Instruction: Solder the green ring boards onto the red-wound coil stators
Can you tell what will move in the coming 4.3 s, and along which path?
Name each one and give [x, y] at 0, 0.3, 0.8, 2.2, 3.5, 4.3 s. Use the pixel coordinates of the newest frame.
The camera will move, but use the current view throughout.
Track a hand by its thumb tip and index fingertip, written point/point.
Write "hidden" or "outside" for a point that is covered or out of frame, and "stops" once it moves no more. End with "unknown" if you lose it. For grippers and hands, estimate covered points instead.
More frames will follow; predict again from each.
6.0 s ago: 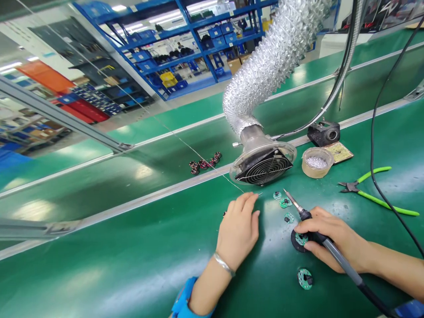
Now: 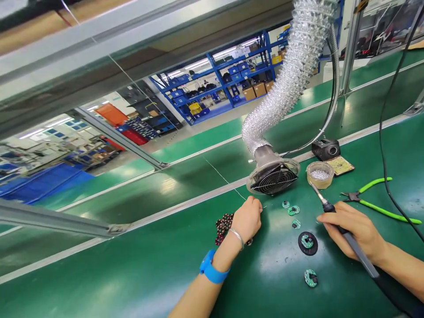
soldering iron: [344, 230] [343, 230] [326, 241] [351, 247] [330, 237] [322, 241]
solder wire: [237, 192] [237, 192] [237, 205] [234, 218] [225, 206] [225, 206]
left hand: [257, 209]/[261, 209] [258, 211]/[264, 212] [295, 249]/[298, 251] [294, 256]/[297, 263] [296, 245]/[299, 246] [299, 244]/[303, 246]
right hand: [328, 222]/[318, 220] [328, 226]/[318, 223] [312, 238]/[301, 236] [338, 247]/[325, 249] [318, 238]/[309, 233] [315, 242]/[302, 240]

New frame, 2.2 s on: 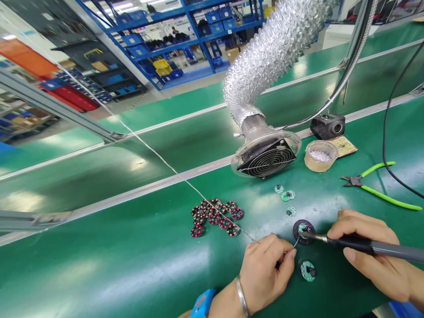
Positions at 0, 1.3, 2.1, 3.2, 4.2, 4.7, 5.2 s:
soldering iron: [364, 245] [337, 231] [326, 234] [365, 254] [366, 255] [372, 254] [324, 234]
solder wire: [215, 208] [201, 193] stops
left hand: [290, 250]/[292, 256] [290, 234]/[294, 236] [295, 235]/[300, 237] [293, 239]/[299, 240] [293, 238]/[300, 240] [293, 239]/[299, 239] [296, 242]/[301, 242]
right hand: [347, 243]/[331, 245] [321, 232]/[311, 226] [315, 234]/[302, 234] [350, 256]/[331, 237] [351, 257]/[337, 250] [361, 256]/[346, 250] [312, 230]/[298, 227]

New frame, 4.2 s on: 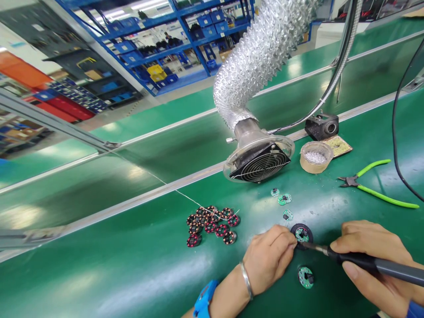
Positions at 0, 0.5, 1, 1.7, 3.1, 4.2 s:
soldering iron: [363, 261] [368, 260] [321, 239] [322, 251] [359, 262] [324, 241]
left hand: [290, 244]/[297, 245] [290, 245]/[296, 244] [294, 247]/[299, 247] [293, 242]/[293, 249] [294, 246]/[295, 251] [300, 242]/[302, 230]
right hand: [348, 262]/[333, 257] [357, 262]/[341, 257] [308, 235]/[294, 233] [314, 245]/[294, 246] [342, 262]/[331, 263] [308, 241]/[297, 231]

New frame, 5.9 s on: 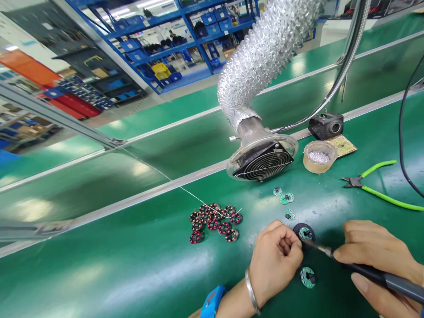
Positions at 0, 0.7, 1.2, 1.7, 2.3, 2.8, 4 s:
soldering iron: [368, 272] [369, 270] [328, 244] [334, 242] [328, 240] [332, 238] [338, 232]
green ring board: [306, 234] [306, 234] [304, 235] [309, 236] [304, 234] [292, 240] [312, 230]
red-wound coil stator: hidden hidden hidden [309, 239] [300, 241] [293, 243] [311, 233]
left hand: [293, 246]/[299, 251] [292, 247]/[299, 252] [294, 247]/[300, 253] [300, 240]/[306, 244] [302, 246]/[310, 242] [296, 252]/[294, 247] [307, 241]/[310, 240]
right hand: [353, 271]/[337, 266] [357, 271]/[338, 265] [314, 239]/[300, 237] [318, 241]/[308, 235] [313, 240]/[302, 232] [320, 234]/[306, 232] [320, 234]/[309, 225]

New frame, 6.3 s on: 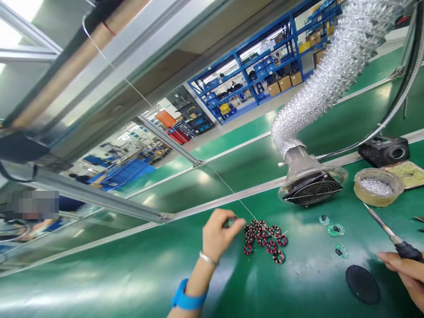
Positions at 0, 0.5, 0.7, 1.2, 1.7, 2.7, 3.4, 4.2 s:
soldering iron: hidden hidden hidden [420, 298] [412, 288] outside [413, 275] [392, 288]
green ring board: [231, 222] [243, 182] [239, 189] stops
red-wound coil stator: hidden [243, 182] [239, 191] stops
red-wound coil stator: [278, 257] [278, 257] [278, 257] [298, 273] [363, 284] [367, 286] [368, 284] hidden
green ring board: [341, 251] [341, 251] [341, 251] [341, 251] [341, 251] [341, 251] [339, 247] [368, 290]
left hand: [249, 218]/[242, 217] [247, 188]/[243, 179] [262, 234]/[262, 229] [309, 283]/[301, 279] [365, 294]/[373, 285] [358, 290]/[363, 290] [342, 251]/[341, 248] outside

